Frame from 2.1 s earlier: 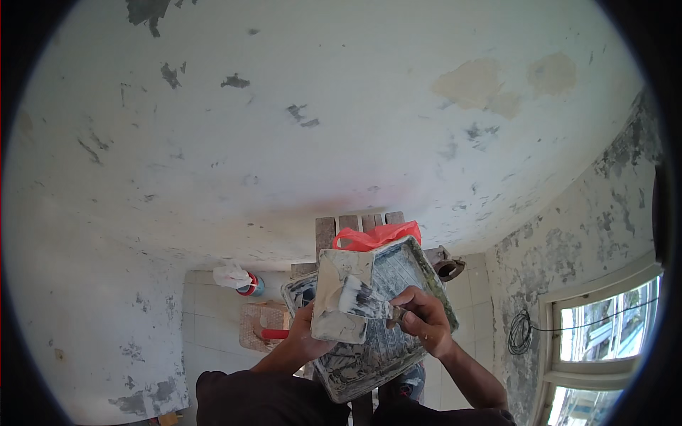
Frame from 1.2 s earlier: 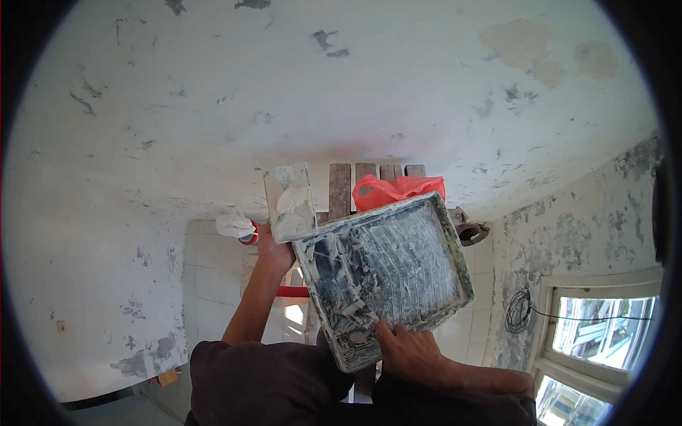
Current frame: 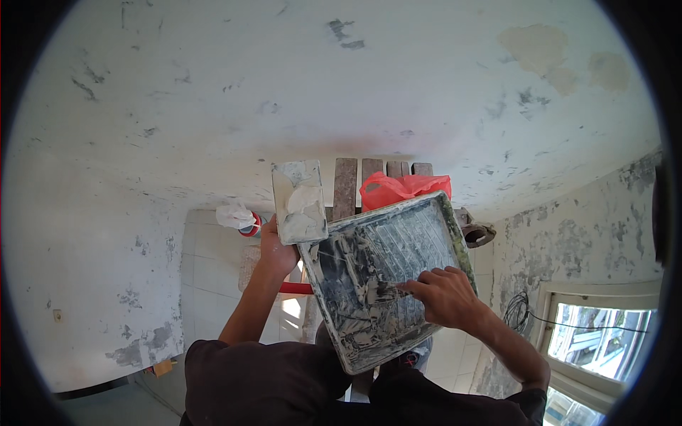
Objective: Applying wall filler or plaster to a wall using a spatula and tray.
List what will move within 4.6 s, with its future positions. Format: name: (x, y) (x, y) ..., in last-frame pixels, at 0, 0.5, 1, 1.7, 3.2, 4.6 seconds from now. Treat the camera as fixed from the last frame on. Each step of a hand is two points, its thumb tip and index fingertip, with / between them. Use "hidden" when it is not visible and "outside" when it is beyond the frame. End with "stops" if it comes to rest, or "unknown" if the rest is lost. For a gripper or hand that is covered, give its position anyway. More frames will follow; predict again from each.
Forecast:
small metal putty knife: (392, 289) (382, 269) (353, 279) (344, 274) (336, 257) (331, 256)
left hand: (278, 213)/(296, 203) (279, 216)/(297, 205) (283, 215)/(301, 206) (282, 214)/(300, 205) (284, 218)/(305, 209) (286, 223)/(306, 212)
right hand: (427, 301)/(407, 285) (418, 270)/(403, 265) (389, 275)/(371, 274) (384, 266)/(368, 265) (374, 257)/(352, 257) (361, 259)/(344, 250)

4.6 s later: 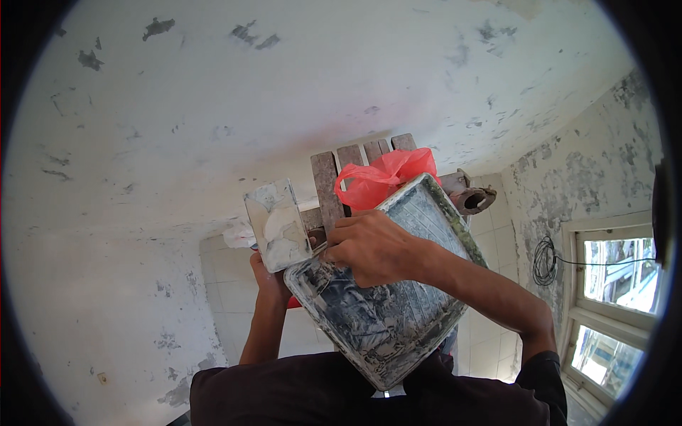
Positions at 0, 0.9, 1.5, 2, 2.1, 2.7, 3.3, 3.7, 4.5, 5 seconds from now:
rectangular plastering trowel: (278, 225) (267, 233) (266, 236) (251, 234) (251, 233) (255, 232) (254, 234) (254, 235) (323, 253) (327, 236)
small metal putty knife: (318, 267) (312, 274) (313, 269) (345, 275) (340, 273) (325, 272) (318, 268) (323, 266) (373, 254) (404, 277)
left hand: (269, 242)/(290, 223) (251, 250)/(262, 232) (250, 249)/(265, 232) (239, 256)/(249, 227) (239, 254)/(249, 226) (239, 257)/(252, 228) (239, 258)/(252, 229) (242, 256)/(255, 227) (286, 266)/(321, 244) (305, 255)/(325, 228)
right hand: (350, 263)/(330, 258) (344, 269)/(329, 262) (355, 261)/(334, 254) (384, 266)/(361, 257) (379, 269)/(356, 260) (362, 263)/(345, 257) (355, 266)/(345, 258) (368, 255)/(349, 247) (407, 249)/(388, 264) (424, 298)/(425, 278)

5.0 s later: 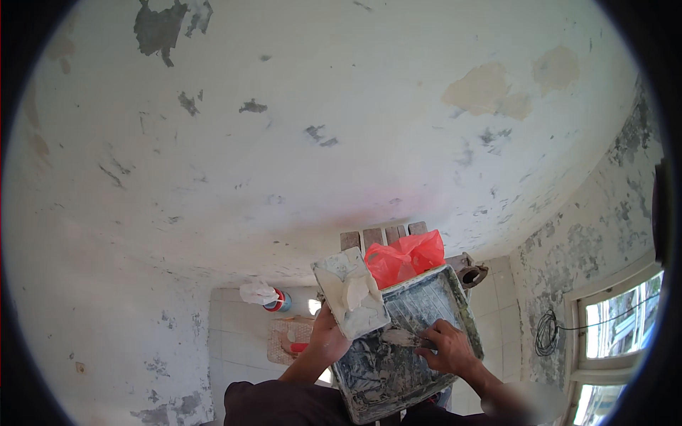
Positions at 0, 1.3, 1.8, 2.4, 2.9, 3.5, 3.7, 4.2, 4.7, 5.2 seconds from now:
rectangular plastering trowel: (351, 293) (494, 304) (510, 281) (484, 176) (486, 158) (515, 165) (492, 166) (522, 140) (492, 154) (516, 151)
small metal putty knife: (406, 339) (453, 327) stops
left hand: (332, 305)/(349, 287) (349, 334)/(347, 300) (346, 350)/(343, 302) (329, 322)/(331, 324) (336, 328)/(331, 331) (337, 323)/(334, 329) stops
right hand: (421, 353)/(423, 336) (498, 314)/(499, 301) (515, 290)/(518, 274) (492, 185)/(490, 173) (498, 160)/(491, 162) (528, 170)/(523, 163) (505, 167)/(499, 166) (534, 147)/(528, 140) (504, 156)/(498, 158) (527, 155)/(521, 153)

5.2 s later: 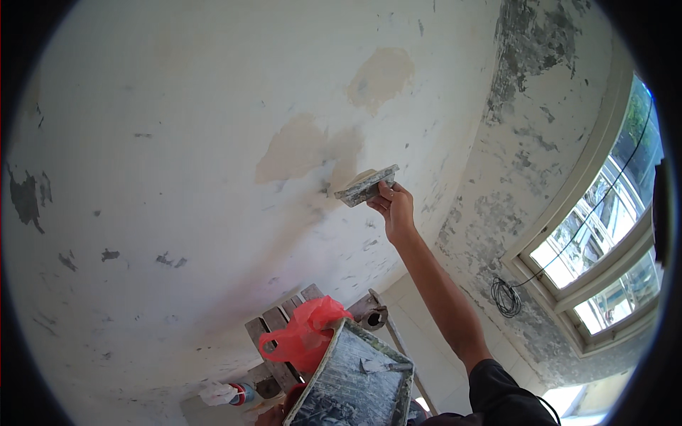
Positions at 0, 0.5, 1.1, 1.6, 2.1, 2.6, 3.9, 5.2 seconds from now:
rectangular plastering trowel: (367, 185) (331, 165) (318, 223) (348, 215) (333, 197) (357, 218) (341, 210) (355, 214)
right hand: (380, 182)/(373, 184) (349, 165)/(343, 166) (331, 220)/(330, 225) (361, 213)/(355, 210) (347, 194)/(342, 199) (369, 216)/(363, 216) (355, 206)/(349, 207) (367, 209)/(363, 212)

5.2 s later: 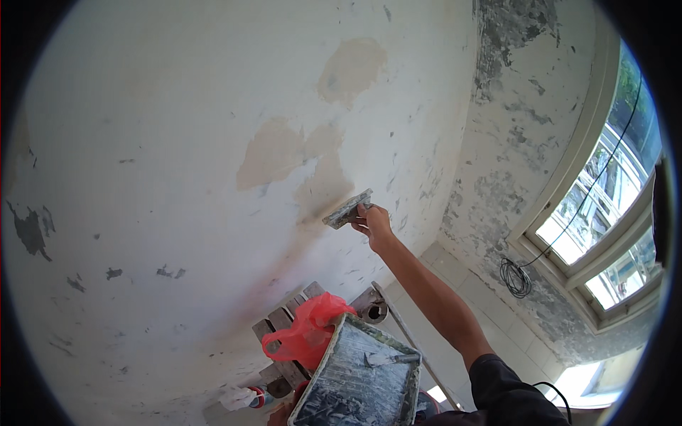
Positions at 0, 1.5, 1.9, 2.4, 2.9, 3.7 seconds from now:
rectangular plastering trowel: (347, 209) (269, 237) (345, 176) (313, 223) (286, 219) (295, 235)
left hand: (292, 410)/(291, 401) (270, 402)/(276, 401) (257, 403)/(266, 403) stops
right hand: (359, 202)/(356, 205) (283, 231)/(283, 217) (350, 178)/(355, 169) (327, 216)/(325, 205) (299, 225)/(302, 209) (301, 232)/(300, 218)

